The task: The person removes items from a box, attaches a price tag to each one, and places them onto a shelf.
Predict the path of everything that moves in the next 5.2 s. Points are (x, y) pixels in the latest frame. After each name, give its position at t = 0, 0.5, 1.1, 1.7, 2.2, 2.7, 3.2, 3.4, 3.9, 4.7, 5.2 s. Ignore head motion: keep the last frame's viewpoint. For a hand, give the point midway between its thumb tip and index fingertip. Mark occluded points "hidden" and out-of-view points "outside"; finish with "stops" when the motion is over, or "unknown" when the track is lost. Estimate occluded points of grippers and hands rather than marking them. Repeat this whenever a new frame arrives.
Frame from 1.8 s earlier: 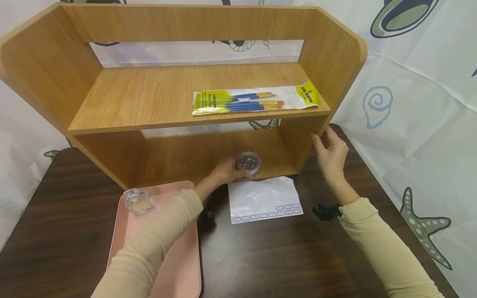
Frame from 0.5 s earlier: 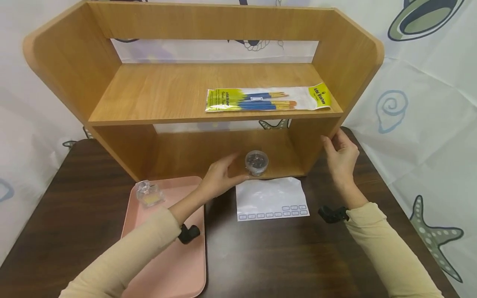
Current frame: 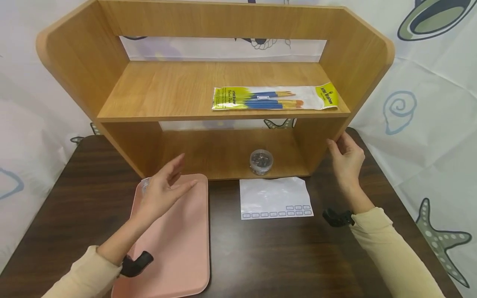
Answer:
small glass perfume bottle: (145, 185) (145, 185) (145, 185) (145, 185) (145, 185) (152, 190) (152, 191) (152, 192) (164, 187) (249, 205) (263, 223)
left hand: (184, 169) (138, 180) (124, 188) (128, 194) stops
right hand: (324, 134) (327, 148) (256, 161) (202, 172) (172, 181) (149, 182) (142, 183) (142, 183) (157, 178) (245, 197) (258, 216)

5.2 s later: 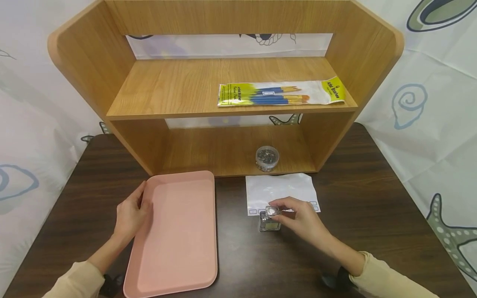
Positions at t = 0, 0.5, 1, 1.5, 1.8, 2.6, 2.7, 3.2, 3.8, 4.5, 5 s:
left hand: (140, 190) (140, 190) (141, 190) (140, 190) (140, 190) (139, 190) (139, 190) (155, 172) (229, 183) (239, 187) (242, 188)
right hand: (265, 212) (269, 218) (273, 207) (306, 177) (306, 179) stops

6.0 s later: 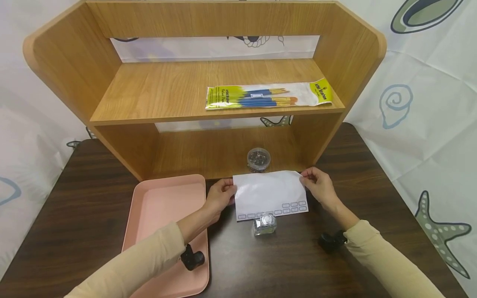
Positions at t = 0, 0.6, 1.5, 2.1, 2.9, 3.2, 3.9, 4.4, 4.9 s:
white sheet of price labels: (270, 195) (264, 177) (249, 165) (247, 171) (248, 174) (246, 173) (248, 176) stops
small blue-bordered price sticker: (285, 205) (279, 192) (261, 182) (258, 187) (258, 190) (257, 190) (260, 192) (261, 193) (263, 196)
left hand: (231, 185) (215, 176) (250, 185) (251, 187) (251, 190) (250, 191) (252, 192) (252, 193) (254, 199)
right hand: (295, 177) (294, 166) (281, 162) (278, 166) (278, 169) (278, 169) (279, 171) stops

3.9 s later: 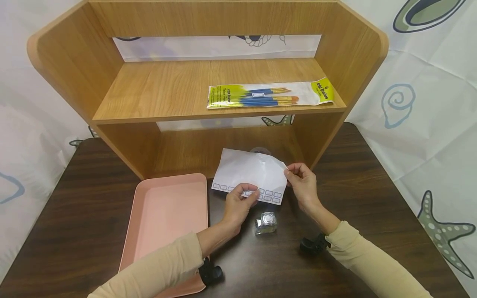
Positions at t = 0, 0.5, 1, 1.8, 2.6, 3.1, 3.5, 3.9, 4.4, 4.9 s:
white sheet of price labels: (250, 175) (250, 177) (251, 178) (269, 193) (269, 198) stops
small blue-bordered price sticker: (261, 191) (262, 193) (264, 196) (247, 193) (262, 190) (264, 193) (265, 202) (266, 222) (267, 234) (267, 231)
left hand: (253, 191) (254, 192) (255, 198) (238, 194) (251, 189) (254, 191) (254, 203) (255, 223) (256, 235) (256, 234)
right hand: (280, 171) (280, 172) (281, 172) (294, 178) (266, 187) (263, 192) (266, 203) (266, 222) (266, 234) (266, 231)

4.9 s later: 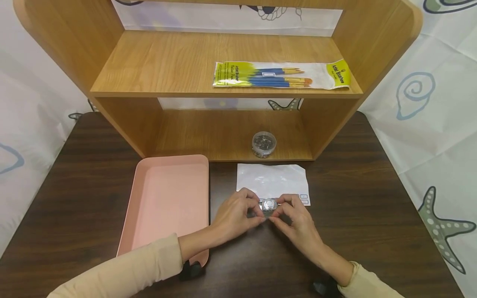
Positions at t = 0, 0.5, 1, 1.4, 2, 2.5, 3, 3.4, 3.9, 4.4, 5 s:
left hand: (257, 219) (257, 217) (257, 217) (257, 217) (256, 217) (253, 215) (253, 211) (254, 208) stops
right hand: (267, 218) (266, 216) (267, 215) (268, 214) (268, 213) (267, 213) (267, 213) (267, 213) (272, 207) (310, 160) (332, 125)

